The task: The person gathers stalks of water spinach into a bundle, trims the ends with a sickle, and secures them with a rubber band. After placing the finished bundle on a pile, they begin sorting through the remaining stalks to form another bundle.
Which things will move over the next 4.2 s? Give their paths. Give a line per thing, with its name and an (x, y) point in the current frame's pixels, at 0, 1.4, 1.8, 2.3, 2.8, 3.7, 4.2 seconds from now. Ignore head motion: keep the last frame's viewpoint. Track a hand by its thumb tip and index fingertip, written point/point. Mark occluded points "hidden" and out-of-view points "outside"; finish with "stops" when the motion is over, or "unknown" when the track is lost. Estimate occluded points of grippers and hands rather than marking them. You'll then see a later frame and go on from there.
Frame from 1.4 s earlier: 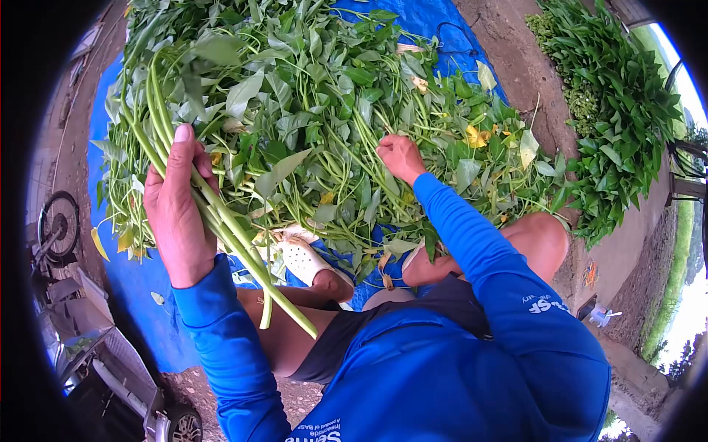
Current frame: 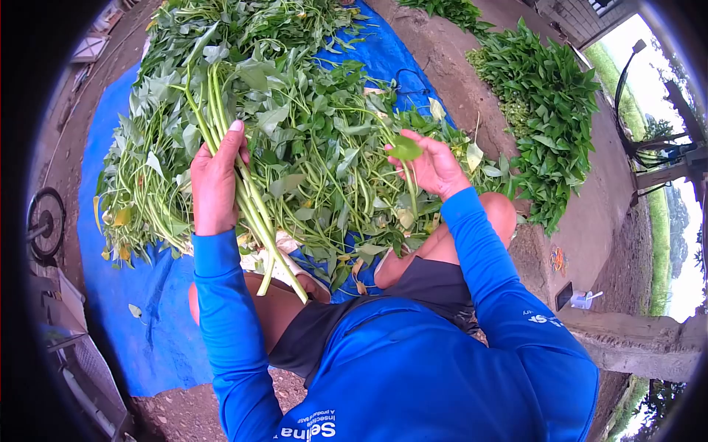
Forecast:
bundle of water spinach stalks: (232, 160) (270, 147) (284, 129) (263, 148) (246, 139) (233, 130) (195, 139)
water spinach stalk: (400, 155) (394, 151) (342, 110) (282, 163) (281, 163) (254, 158) hidden
green water spinach leaf: hidden hidden (378, 151) (303, 154) (294, 136) (324, 158) (425, 133)
left hand: (238, 125)/(242, 140) (285, 137)/(286, 151) (310, 141)/(311, 152) (272, 131)/(275, 129) (247, 120)/(254, 125) (224, 111)/(240, 122) (187, 125)/(205, 133)
right hand: (411, 150)/(400, 131) (407, 192)/(397, 169) (361, 208)/(356, 176) (355, 192)/(358, 170) (360, 203)/(353, 193) (301, 205)/(289, 191) (412, 157)/(413, 148)

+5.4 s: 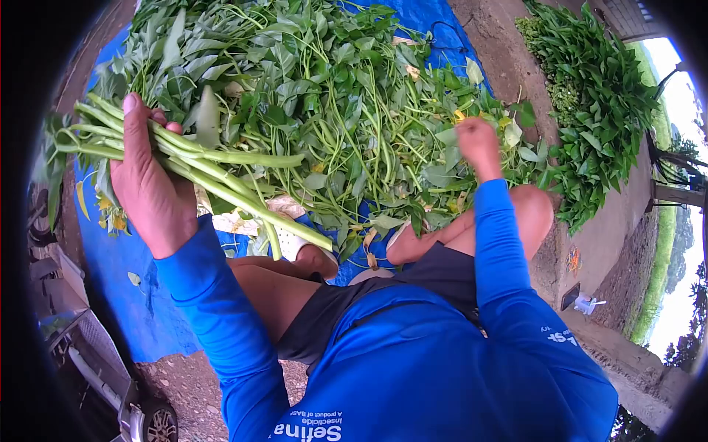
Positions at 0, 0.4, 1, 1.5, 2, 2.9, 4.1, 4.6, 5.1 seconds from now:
bundle of water spinach stalks: (155, 144) (188, 127) (195, 143) (245, 117) (285, 130) (210, 128) (288, 126) (177, 143) (173, 154)
water spinach stalk: (382, 138) (384, 135) (398, 125) (413, 39) (311, 154) hidden hidden hidden hidden
water spinach stalk: hidden hidden hidden hidden hidden (386, 144) (311, 133) hidden hidden
left hand: (132, 102)/(145, 106) (191, 87)/(198, 100) (207, 99)/(215, 108) (301, 120)/(287, 128) (307, 113)/(309, 122) (232, 101)/(233, 106) (314, 117)/(324, 125) (168, 98)/(174, 101) (167, 102)/(177, 106)
right hand: (457, 126)/(462, 124) (394, 141)/(395, 140) (399, 132)/(395, 128) (408, 73)/(404, 58) (344, 184)/(329, 165) (405, 167)/(403, 158) (332, 178)/(323, 160) (362, 213)/(364, 203) (346, 222)/(348, 214)

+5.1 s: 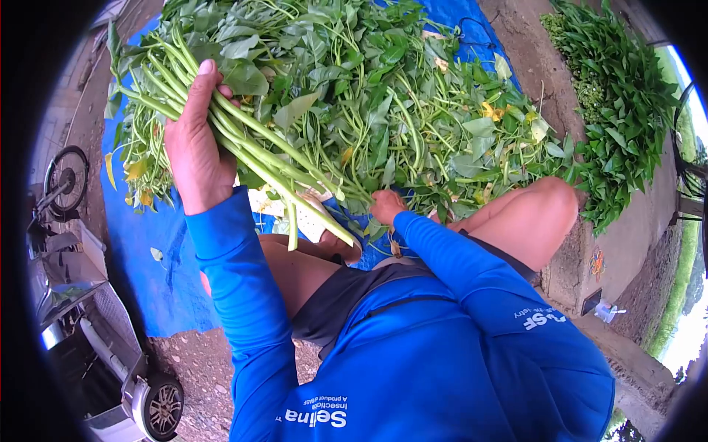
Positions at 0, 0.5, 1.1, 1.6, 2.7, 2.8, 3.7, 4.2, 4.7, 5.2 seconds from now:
bundle of water spinach stalks: (208, 113) (192, 106) (254, 85) (289, 92) (246, 86) (248, 89) (187, 118) (187, 106) (178, 102) (223, 97)
water spinach stalk: (358, 171) (368, 147) (439, 16) (314, 79) (281, 106) (279, 105) hidden hidden hidden hidden
water spinach stalk: hidden hidden hidden hidden hidden hidden (357, 87) (354, 77) outside outside
yellow water spinach leaf: hidden hidden hidden hidden (410, 230) (416, 213) (507, 159) hidden hidden hidden
left hand: (206, 66)/(215, 72) (198, 74)/(203, 82) (302, 84)/(297, 89) (318, 76)/(321, 78) (256, 61)/(263, 70) (254, 59)/(264, 67) (172, 83)/(179, 84) (195, 72)/(198, 78) (194, 73)/(197, 80) (253, 82)/(250, 89)
right hand: (372, 207)/(375, 199) (379, 201)/(380, 195) (443, 117)/(444, 93) (354, 145)/(349, 122) (409, 144)/(394, 150) (411, 143)/(399, 150) (512, 118)/(519, 104) (355, 120)/(360, 112) (454, 49)/(447, 45) (505, 88)/(482, 73)

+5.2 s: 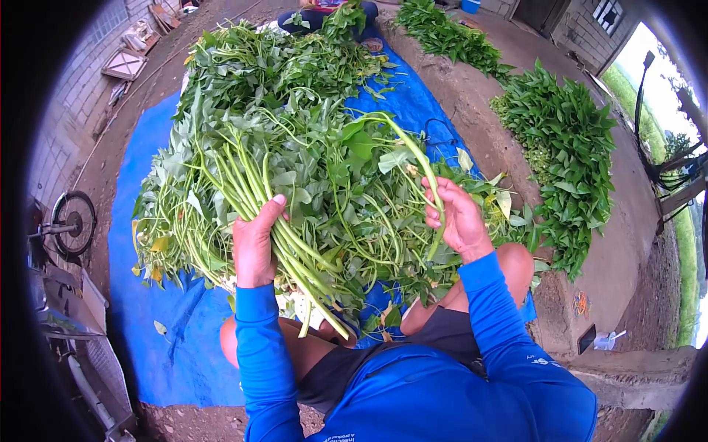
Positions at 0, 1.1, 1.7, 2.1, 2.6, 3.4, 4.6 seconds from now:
bundle of water spinach stalks: (260, 204) (294, 202) (326, 201) (351, 202) (348, 201) (409, 236) (283, 238)
water spinach stalk: (415, 149) (332, 219) (368, 210) hidden hidden hidden hidden
left hand: (280, 198)/(277, 202) (311, 206)/(309, 196) (349, 208)/(344, 199) (377, 229)/(374, 216) (374, 235)/(371, 225) (374, 262)/(382, 235) (301, 232)/(300, 246)
right hand: (441, 187)/(425, 180) (379, 287)/(368, 288) (396, 238)/(394, 225) (383, 178)/(380, 181) (384, 169)/(375, 167) (403, 235)/(400, 231) (359, 243)/(360, 243)

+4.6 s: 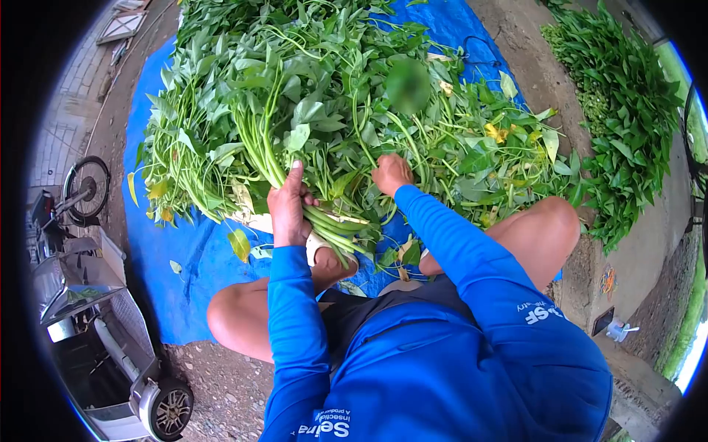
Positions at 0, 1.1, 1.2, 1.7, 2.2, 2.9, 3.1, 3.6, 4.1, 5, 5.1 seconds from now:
bundle of water spinach stalks: (277, 171) (291, 179) (288, 180) (256, 185) (252, 176) (288, 162) (302, 173) (313, 177) (323, 187) (257, 187) (257, 187)
water spinach stalk: (363, 138) (305, 189) (303, 192) hidden hidden hidden hidden hidden hidden hidden hidden
water spinach stalk: hidden hidden hidden (357, 115) (357, 95) (441, 62) (438, 102) (295, 125) (316, 206) hidden hidden
left hand: (298, 162)/(298, 179) (310, 174)/(318, 181) (316, 179)/(319, 186) (284, 177)/(283, 179) (284, 181)/(286, 183) (321, 177)/(322, 179) (331, 183)/(333, 184) (337, 179)/(338, 189) (339, 190)/(344, 192) (283, 176)/(279, 185) (280, 179)/(277, 188)
right hand: (377, 169)/(379, 168) (337, 213)/(332, 201) (342, 216)/(337, 203) (457, 158)/(459, 150) (345, 133)/(347, 141) (456, 77)/(453, 75) (463, 111)/(458, 108) (365, 157)/(360, 139) (342, 217)/(339, 207) (394, 181)/(391, 181) (386, 179)/(388, 175)

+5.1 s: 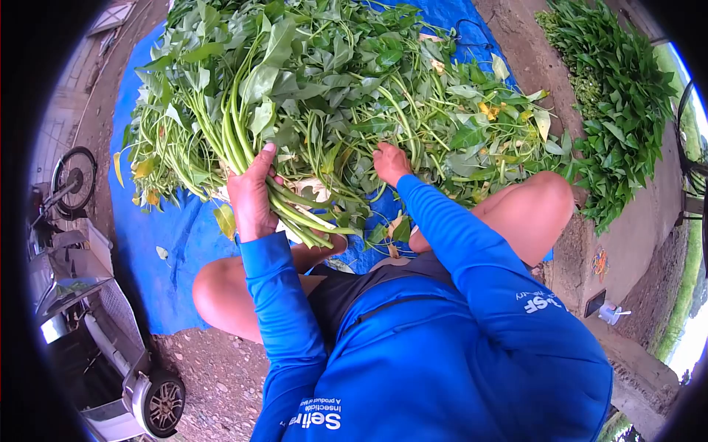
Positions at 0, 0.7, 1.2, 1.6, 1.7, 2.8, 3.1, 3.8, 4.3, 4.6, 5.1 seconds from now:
bundle of water spinach stalks: (246, 152) (271, 141) (319, 142) (326, 151) (329, 148) (337, 156) (333, 147) (294, 139) (314, 126) (341, 136) (338, 162)
water spinach stalk: (365, 138) (487, 91) (491, 44) (485, 4) (493, 14) (348, 164) (343, 155) hidden hidden hidden hidden
water spinach stalk: hidden hidden hidden hidden hidden hidden hidden (409, 89) (441, 77) (427, 66) (349, 161)
left hand: (270, 144)/(265, 153) (304, 145)/(297, 146) (351, 150)/(346, 156) (353, 154)/(348, 162) (355, 156)/(350, 164) (350, 153)/(363, 156) (359, 157)/(356, 155) (320, 143)/(316, 143) (344, 140)/(340, 138) (371, 147)/(366, 143) (359, 167)/(356, 166)
right hand: (377, 152)/(378, 149) (541, 135)/(520, 117) (547, 93)/(529, 71) (570, 53)/(541, 36) (551, 39)/(527, 33) (371, 183)/(373, 186) (372, 194)/(382, 191) (391, 108)/(395, 113) (449, 99)/(450, 88) (439, 105)/(441, 94) (359, 189)/(357, 184)

